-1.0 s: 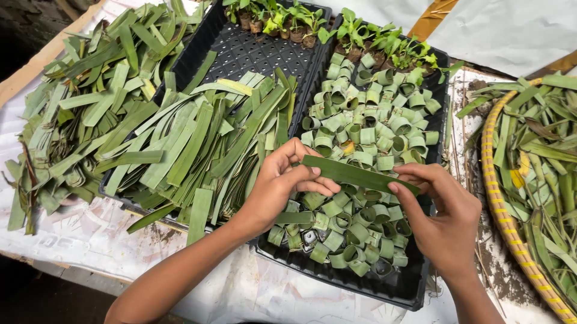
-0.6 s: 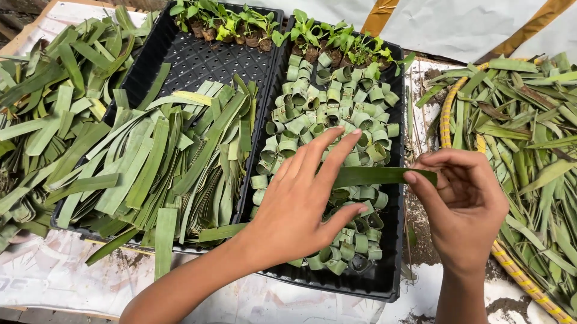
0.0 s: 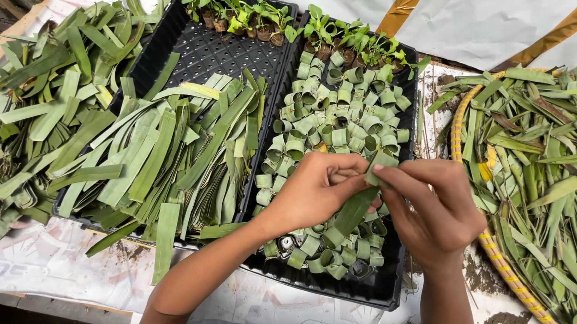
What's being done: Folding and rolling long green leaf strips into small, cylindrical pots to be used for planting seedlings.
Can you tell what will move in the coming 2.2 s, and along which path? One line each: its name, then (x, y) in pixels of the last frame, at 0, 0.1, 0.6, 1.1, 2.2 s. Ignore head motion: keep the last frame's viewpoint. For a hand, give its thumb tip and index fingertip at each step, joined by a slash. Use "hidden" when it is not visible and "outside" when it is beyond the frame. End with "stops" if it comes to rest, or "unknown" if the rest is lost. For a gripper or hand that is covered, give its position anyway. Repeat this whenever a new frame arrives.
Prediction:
green leaf strip: (362, 198) (360, 195) (350, 182) (346, 178) (360, 163)
left hand: (372, 180)/(378, 190) (367, 176)/(377, 185) (362, 166)/(373, 171) (351, 156)/(370, 155) (349, 169)/(371, 140)
right hand: (384, 172)/(388, 167) (379, 169)/(378, 162) (387, 164)/(376, 152) (362, 167)/(368, 158) (359, 172)/(368, 168)

